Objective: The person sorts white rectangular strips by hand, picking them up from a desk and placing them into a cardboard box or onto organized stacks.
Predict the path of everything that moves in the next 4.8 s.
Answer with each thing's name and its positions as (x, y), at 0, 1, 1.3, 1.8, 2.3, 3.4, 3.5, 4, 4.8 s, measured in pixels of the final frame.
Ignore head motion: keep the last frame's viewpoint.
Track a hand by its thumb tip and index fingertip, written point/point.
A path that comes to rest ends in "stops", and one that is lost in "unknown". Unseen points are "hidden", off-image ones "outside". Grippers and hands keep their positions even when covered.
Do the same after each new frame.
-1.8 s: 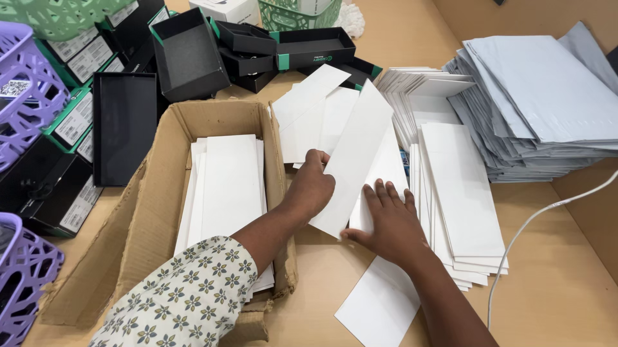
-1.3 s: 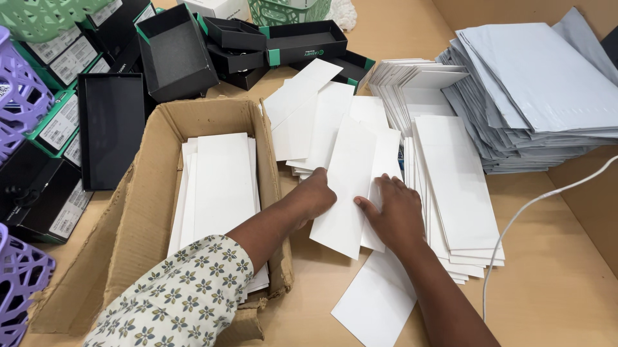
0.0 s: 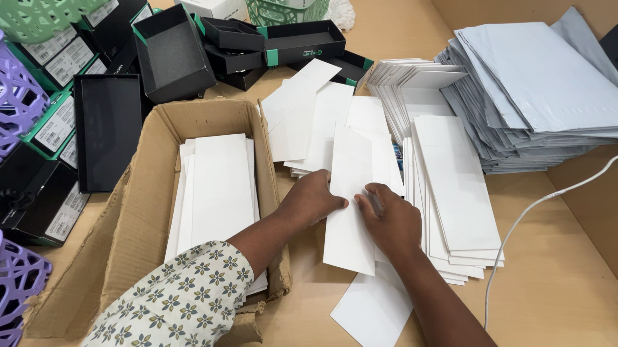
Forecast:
bunch of white strips: (351, 198) (381, 137) (391, 137) (265, 111) (227, 187) (218, 175) stops
bunch of white strips: (298, 99) (298, 99) (298, 99) (298, 99) (298, 99) (314, 80) (313, 81) (339, 66) (421, 134)
left hand: (347, 204)/(332, 190) (358, 170)/(356, 147) (357, 169)/(364, 156) (252, 107)/(250, 92) (215, 178)/(203, 184) (333, 119)/(297, 83) (329, 113)/(293, 88) (317, 102)/(315, 97) (374, 157)/(382, 154)
right hand: (358, 199)/(370, 190) (376, 190)/(377, 171) (369, 191)/(375, 165) (354, 198)/(376, 170) (349, 204)/(374, 170) (351, 200)/(377, 172) (351, 200)/(377, 173) (345, 200)/(370, 175) (391, 187)/(405, 172)

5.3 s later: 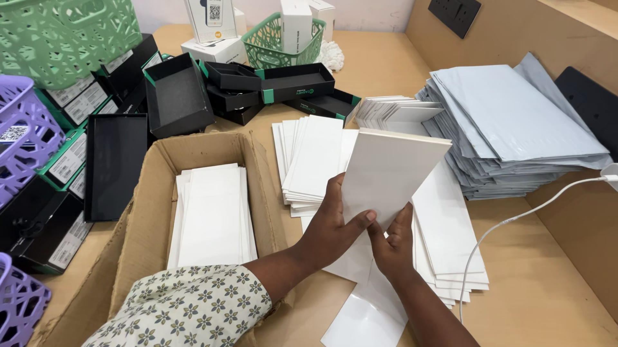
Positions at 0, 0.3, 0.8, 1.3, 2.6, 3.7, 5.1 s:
bunch of white strips: (391, 175) (357, 167) (208, 208) (214, 241) (215, 216) stops
bunch of white strips: (316, 156) (316, 156) (316, 156) (316, 156) (312, 162) (302, 165) (376, 194)
left hand: (372, 213)/(354, 175) (342, 178)/(340, 162) (206, 172)/(207, 177) (195, 193)/(176, 189) (305, 211)/(324, 183) (295, 217)/(315, 182) (365, 270)/(371, 224)
right hand: (369, 220)/(389, 191) (368, 231)/(384, 191) (353, 223)/(364, 202) (346, 229)/(351, 214) (332, 248)/(335, 241) (330, 250)/(333, 238) (378, 210)/(376, 196)

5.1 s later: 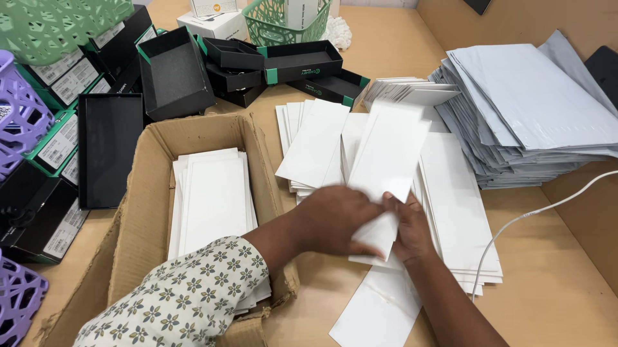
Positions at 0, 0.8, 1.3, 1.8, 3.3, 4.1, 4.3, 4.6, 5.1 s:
bunch of white strips: (384, 178) (412, 168) (255, 141) (205, 225) (210, 193) stops
bunch of white strips: (314, 143) (314, 143) (314, 143) (314, 143) (312, 145) (416, 145) (425, 140) (406, 162) (318, 94)
left hand: (371, 257)/(378, 209) (372, 193)/(369, 160) (245, 110)/(254, 106) (180, 204)/(167, 204) (327, 189)/(330, 183) (374, 206)/(371, 152) (372, 202)/(356, 134) (372, 206)/(363, 141) (296, 105)/(300, 111)
right hand: (385, 194)/(383, 179) (385, 206)/(399, 183) (377, 195)/(376, 178) (363, 197)/(370, 179) (352, 211)/(361, 185) (390, 194)/(394, 174) (399, 198)/(409, 175) (390, 206)/(404, 182) (369, 206)/(389, 173)

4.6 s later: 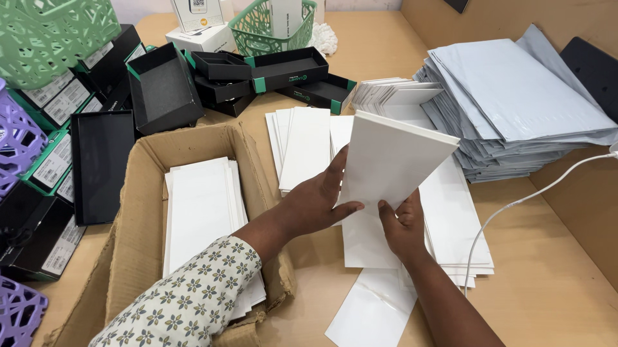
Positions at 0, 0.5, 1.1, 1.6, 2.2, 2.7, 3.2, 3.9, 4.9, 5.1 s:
bunch of white strips: (391, 162) (297, 102) (190, 223) (202, 242) (206, 197) stops
bunch of white strips: (306, 147) (306, 147) (306, 147) (306, 147) (306, 147) (306, 142) (306, 140) (306, 140) (337, 156) (348, 156)
left hand: (362, 207)/(349, 143) (281, 112)/(286, 118) (168, 207)/(160, 216) (178, 210)/(160, 210) (310, 213)/(328, 177) (304, 188)/(304, 182) (303, 193)/(304, 182) (299, 186)/(304, 178) (332, 207)/(311, 172) (335, 206)/(321, 176)
right hand: (382, 205)/(394, 181) (360, 206)/(378, 173) (355, 211)/(364, 187) (349, 210)/(354, 189) (330, 228)/(337, 200) (331, 226)/(336, 200) (331, 226)/(336, 201) (329, 226)/(335, 200) (355, 197)/(351, 203) (359, 195)/(352, 202)

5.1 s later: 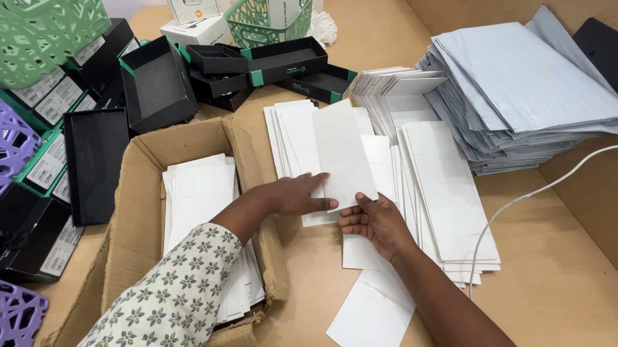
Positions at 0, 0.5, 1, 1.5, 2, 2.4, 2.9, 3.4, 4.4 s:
bunch of white strips: (345, 156) (368, 149) (374, 154) (355, 162) (345, 159) (348, 116) (384, 173) (344, 159) (197, 206)
left hand: (335, 204)/(320, 173) (325, 229)/(315, 167) (288, 154)/(293, 137) (343, 206)/(352, 189) (337, 189)/(328, 161) (327, 162)/(326, 141) (346, 188)/(351, 155) (328, 146)/(327, 125) (229, 140)/(231, 139)
right hand: (359, 193)/(352, 200) (378, 190)/(376, 193) (392, 190)/(380, 193) (362, 202)/(350, 197) (361, 196)/(354, 197) (354, 202)/(355, 192) (373, 197)/(380, 177) (354, 208)/(361, 176) (355, 200)/(357, 182)

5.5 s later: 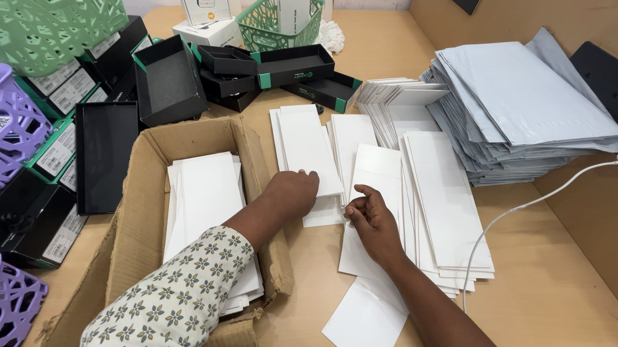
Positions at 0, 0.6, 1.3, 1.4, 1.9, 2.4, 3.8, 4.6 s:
bunch of white strips: (309, 149) (350, 166) (407, 140) (399, 154) (385, 183) (238, 126) (205, 195) (205, 195)
left hand: (307, 191)/(307, 181) (337, 195)/(346, 178) (367, 213)/(348, 135) (366, 215)/(350, 138) (351, 186)/(353, 168) (213, 109)/(217, 98) (307, 185)/(313, 165) (301, 180)/(301, 177)
right hand: (349, 209)/(354, 188) (390, 187)/(356, 186) (386, 195)/(387, 188) (386, 200)/(385, 190) (364, 207)/(365, 202) (359, 205)/(360, 183) (343, 218)/(339, 207) (342, 216)/(338, 206)

